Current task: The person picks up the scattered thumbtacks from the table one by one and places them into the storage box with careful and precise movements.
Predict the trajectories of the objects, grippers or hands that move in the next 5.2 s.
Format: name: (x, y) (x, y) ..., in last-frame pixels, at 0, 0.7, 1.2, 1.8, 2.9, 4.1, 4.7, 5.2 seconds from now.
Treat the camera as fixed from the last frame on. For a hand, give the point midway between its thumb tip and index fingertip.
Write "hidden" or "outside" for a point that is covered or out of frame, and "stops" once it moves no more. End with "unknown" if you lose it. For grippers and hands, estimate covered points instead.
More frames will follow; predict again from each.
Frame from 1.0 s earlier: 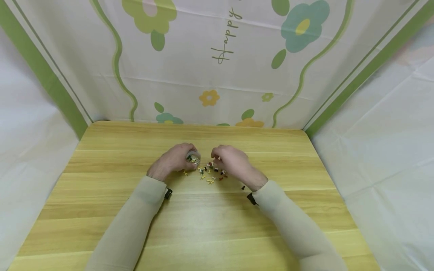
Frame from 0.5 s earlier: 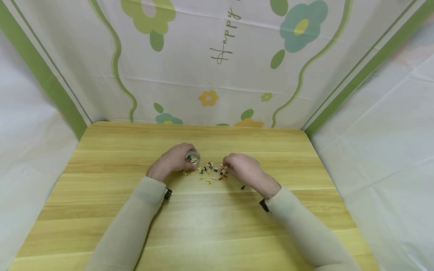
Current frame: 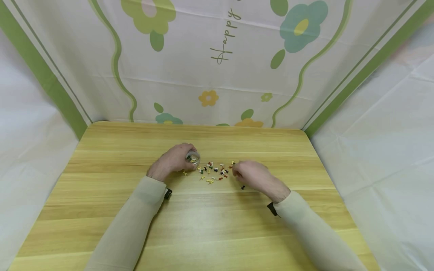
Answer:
black thumbtack: (243, 187) (242, 186) (234, 181) (220, 171) (199, 153) hidden hidden hidden
right hand: (236, 177) (243, 189) (236, 184) (221, 175) (198, 157) (218, 154) (230, 159) (236, 164)

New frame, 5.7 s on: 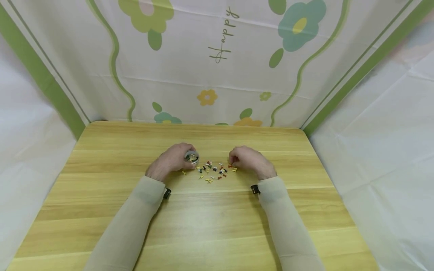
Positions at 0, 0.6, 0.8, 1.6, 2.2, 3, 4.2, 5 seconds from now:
green thumbtack: (231, 161) (230, 160) (228, 157) (209, 157) (197, 154) hidden hidden hidden
red thumbtack: (230, 166) (230, 166) (230, 166) (230, 166) (230, 166) (230, 166) (228, 163) (213, 154)
right hand: (232, 166) (233, 163) (230, 159) (208, 158) (197, 158) (215, 155) (230, 161) (213, 156)

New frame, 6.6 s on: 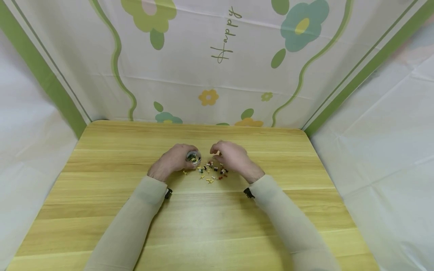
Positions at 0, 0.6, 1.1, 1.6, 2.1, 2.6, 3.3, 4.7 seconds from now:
yellow thumbtack: hidden hidden (228, 165) (222, 161) (210, 157) (197, 154) hidden hidden
right hand: (212, 157) (226, 165) (230, 168) (222, 162) (209, 159) (197, 155) (200, 152) unknown

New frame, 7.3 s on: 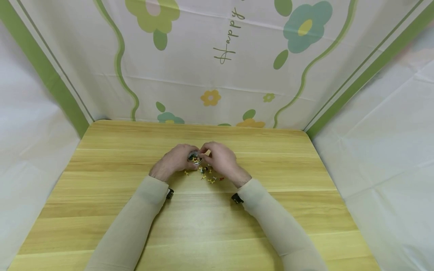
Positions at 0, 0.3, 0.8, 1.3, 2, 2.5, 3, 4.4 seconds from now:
white thumbtack: hidden hidden (227, 167) (227, 167) (227, 167) (224, 162) (208, 156) hidden
right hand: (200, 156) (210, 156) (228, 159) (235, 159) (227, 170) (224, 164) (207, 158) (213, 157)

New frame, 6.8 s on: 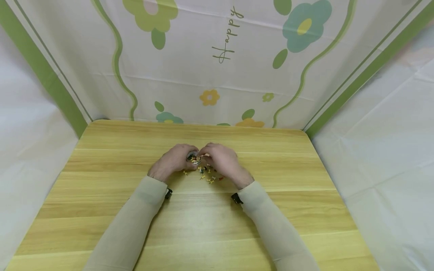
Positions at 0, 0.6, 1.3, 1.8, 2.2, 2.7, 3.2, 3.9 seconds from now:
black thumbtack: (216, 170) (216, 170) (216, 169) (215, 168) (212, 161) (204, 156) (198, 152) hidden
right hand: (200, 159) (211, 165) (216, 171) (216, 170) (212, 162) (204, 159) (197, 156) (210, 160)

